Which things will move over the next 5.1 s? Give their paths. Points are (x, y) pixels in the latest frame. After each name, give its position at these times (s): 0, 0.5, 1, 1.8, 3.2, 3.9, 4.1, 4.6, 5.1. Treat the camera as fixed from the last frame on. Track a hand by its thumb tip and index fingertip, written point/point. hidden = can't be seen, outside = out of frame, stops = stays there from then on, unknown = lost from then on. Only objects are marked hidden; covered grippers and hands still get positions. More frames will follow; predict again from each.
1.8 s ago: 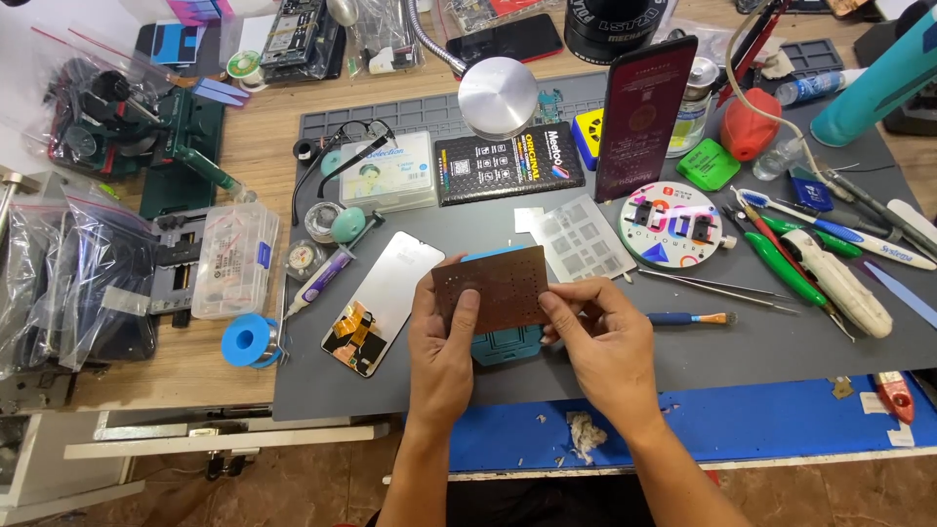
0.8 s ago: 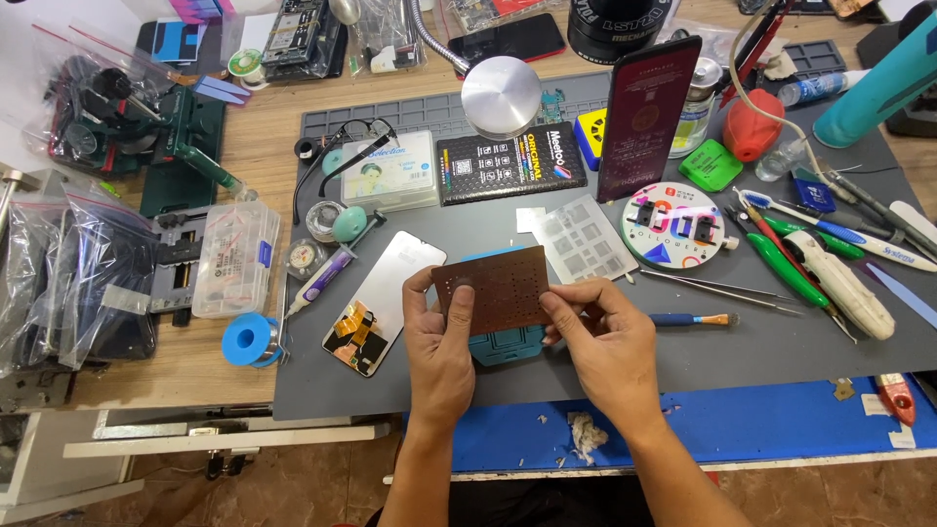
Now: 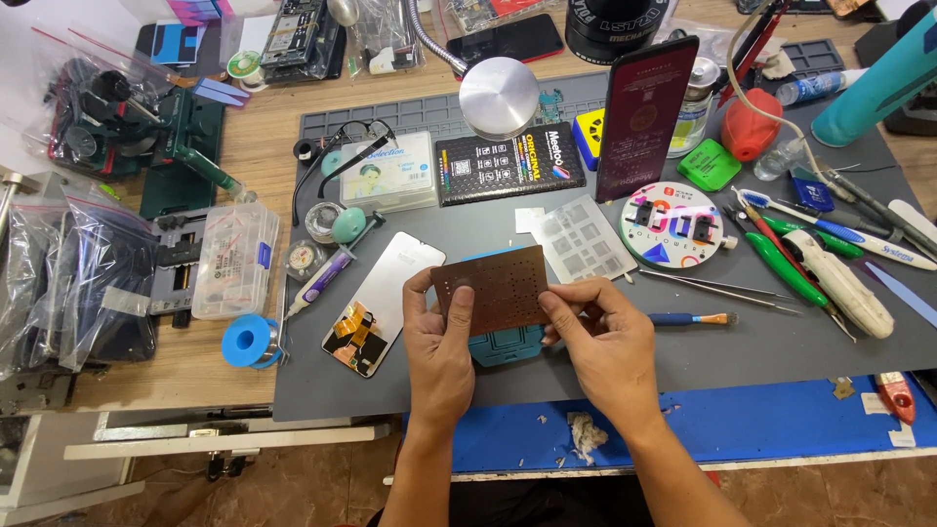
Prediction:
left hand: (462, 290)/(454, 267) (465, 289)/(456, 267) (460, 287)/(459, 267) (478, 290)/(461, 271) (477, 293)/(456, 265) (484, 299)/(453, 270) (487, 302)/(448, 271) (488, 308)/(453, 270) (479, 306)/(450, 268)

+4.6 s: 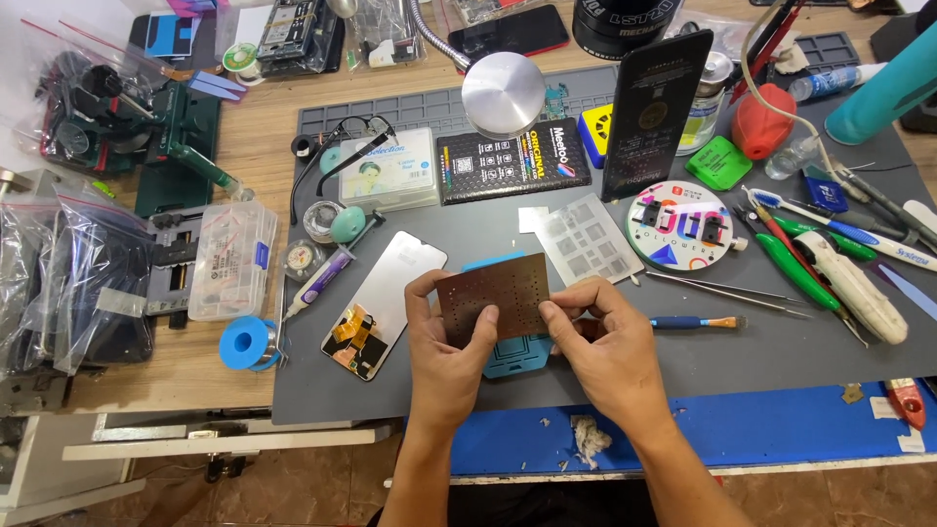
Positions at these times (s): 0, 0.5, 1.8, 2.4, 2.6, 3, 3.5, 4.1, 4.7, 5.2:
brown perforated metal stencil sheet: (493, 299) (494, 300) (491, 299) (492, 299) (491, 298) (492, 298) (493, 297) (491, 274) stops
left hand: (490, 311)/(454, 272) (480, 310)/(451, 270) (475, 304)/(456, 270) (463, 298)/(458, 273) (463, 297)/(457, 274) (464, 298)/(458, 274) (467, 294)/(459, 270) (467, 277)/(449, 247) (454, 279)/(445, 268) (455, 280)/(445, 271)
right hand: (545, 307)/(550, 299) (552, 306)/(557, 301) (549, 304)/(554, 301) (546, 305)/(552, 300) (546, 305)/(552, 300) (547, 304)/(553, 297) (545, 304)/(552, 297) (540, 283)/(549, 278) stops

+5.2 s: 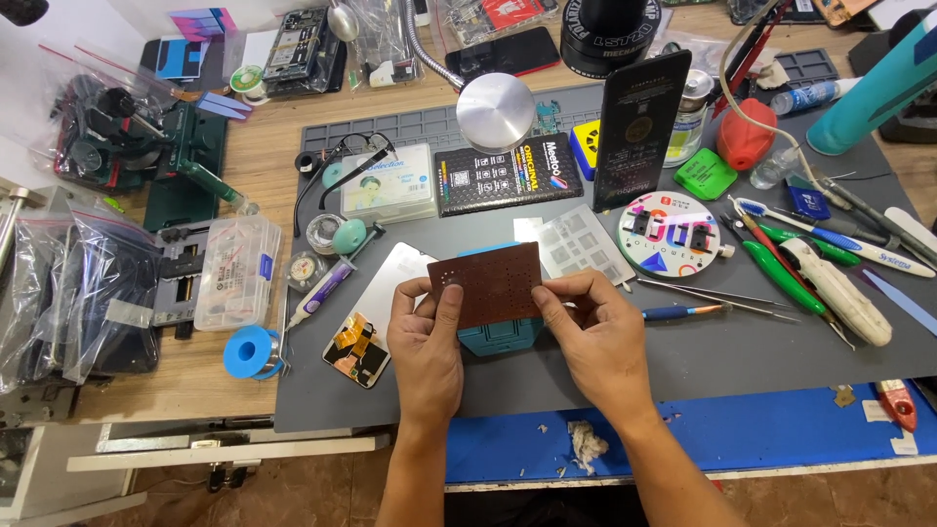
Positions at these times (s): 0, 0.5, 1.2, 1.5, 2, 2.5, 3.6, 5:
brown perforated metal stencil sheet: (486, 284) (486, 284) (486, 287) (486, 289) (485, 293) (492, 298) (491, 307) (493, 307)
left hand: (452, 288)/(443, 280) (450, 287)/(442, 279) (453, 288)/(441, 280) (454, 291)/(440, 284) (454, 293)/(440, 288) (464, 298)/(446, 294) (491, 301)/(481, 292) (489, 302)/(482, 292)
right hand: (533, 291)/(543, 286) (534, 295)/(543, 289) (535, 297)/(546, 291) (534, 300)/(548, 290) (535, 301)/(548, 293) (523, 300)/(531, 275) stops

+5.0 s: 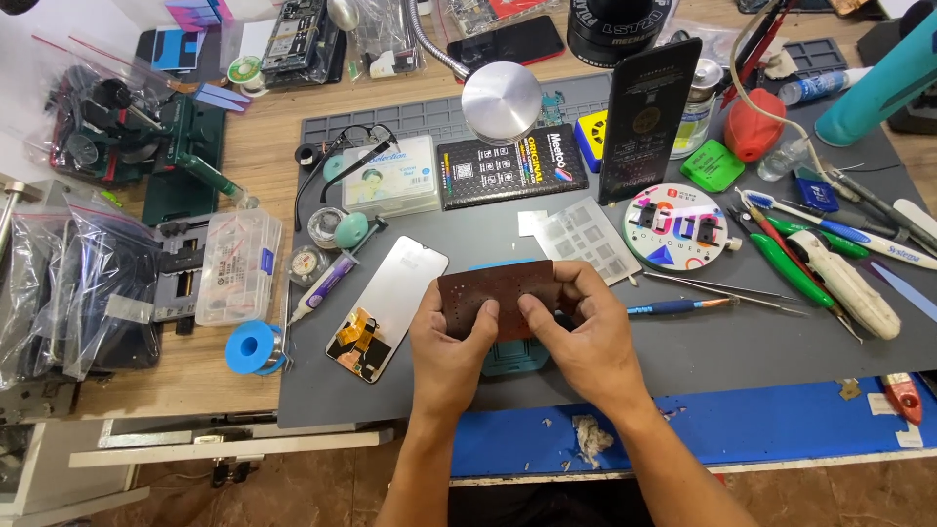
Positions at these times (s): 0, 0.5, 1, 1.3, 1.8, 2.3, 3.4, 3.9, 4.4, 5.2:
right hand: (526, 300)/(532, 277) (526, 302)/(532, 281) (527, 308)/(537, 278) (528, 308)/(538, 281) (526, 305)/(536, 283) (530, 299)/(538, 280) (522, 314)/(516, 269) (524, 306)/(527, 250) (525, 307)/(530, 256) (529, 306)/(533, 260)

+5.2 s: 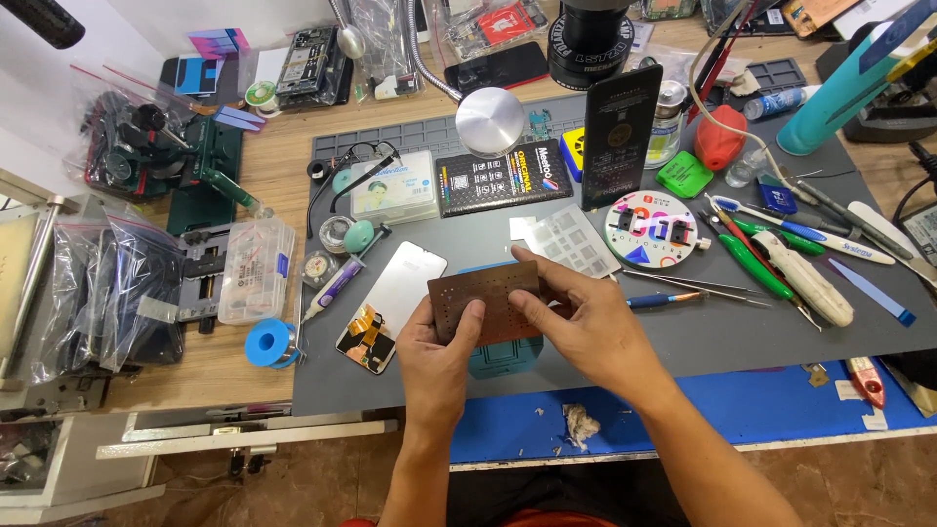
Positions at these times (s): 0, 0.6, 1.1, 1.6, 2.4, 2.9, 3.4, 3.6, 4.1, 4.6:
brown perforated metal stencil sheet: (485, 302) (481, 295) (485, 283) (486, 283) (487, 285) (488, 285) (488, 287) (487, 286) (491, 290) (498, 291)
left hand: (477, 298)/(477, 287) (470, 285)/(476, 277) (477, 275)/(482, 268) (479, 274)/(482, 266) (480, 279)/(480, 266) (484, 279)/(481, 267) (484, 277)/(482, 271) (482, 279)/(480, 272) (485, 284)/(484, 271) (502, 292)/(495, 278)
right hand: (517, 298)/(521, 259) (510, 292)/(518, 255) (521, 277)/(537, 264) (521, 276)/(538, 269) (522, 280)/(533, 244) (522, 280)/(535, 247) (523, 282)/(534, 248) (522, 282)/(533, 243) (517, 288)/(527, 248) (524, 288)/(531, 259)

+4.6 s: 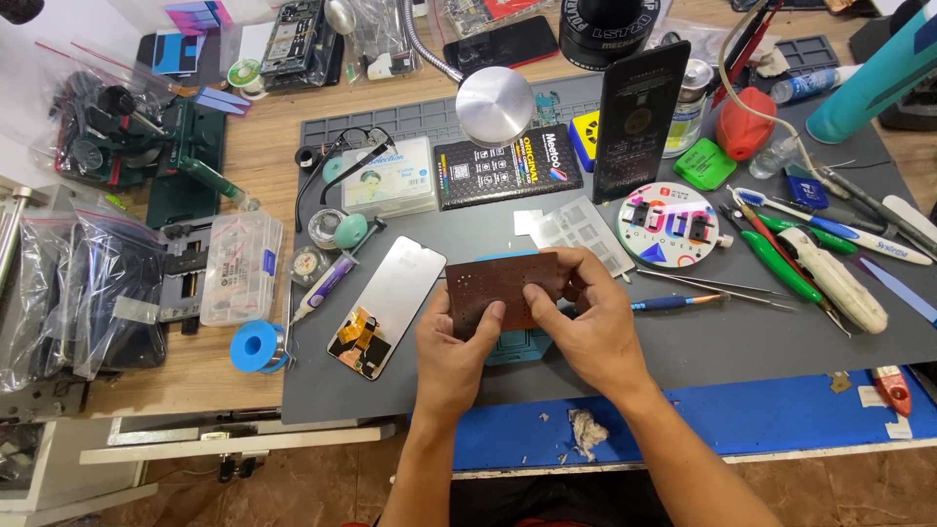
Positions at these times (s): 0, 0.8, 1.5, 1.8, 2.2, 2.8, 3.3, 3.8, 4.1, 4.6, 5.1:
left hand: (507, 296)/(499, 280) (506, 293)/(492, 269) (501, 292)/(493, 275) (505, 290)/(495, 278) (500, 291)/(488, 281) (495, 297)/(487, 285) (495, 298)/(488, 280) (499, 297)/(489, 280) (495, 294)/(487, 280) (490, 297)/(485, 278) (426, 290)/(462, 269)
right hand: (530, 290)/(538, 258) (528, 293)/(536, 264) (529, 298)/(534, 263) (527, 295)/(535, 257) (529, 296)/(537, 242) (518, 308)/(518, 247) (521, 303)/(521, 250) (524, 298)/(524, 248) (522, 298)/(531, 237) (532, 276)/(544, 254) (530, 275)/(544, 257)

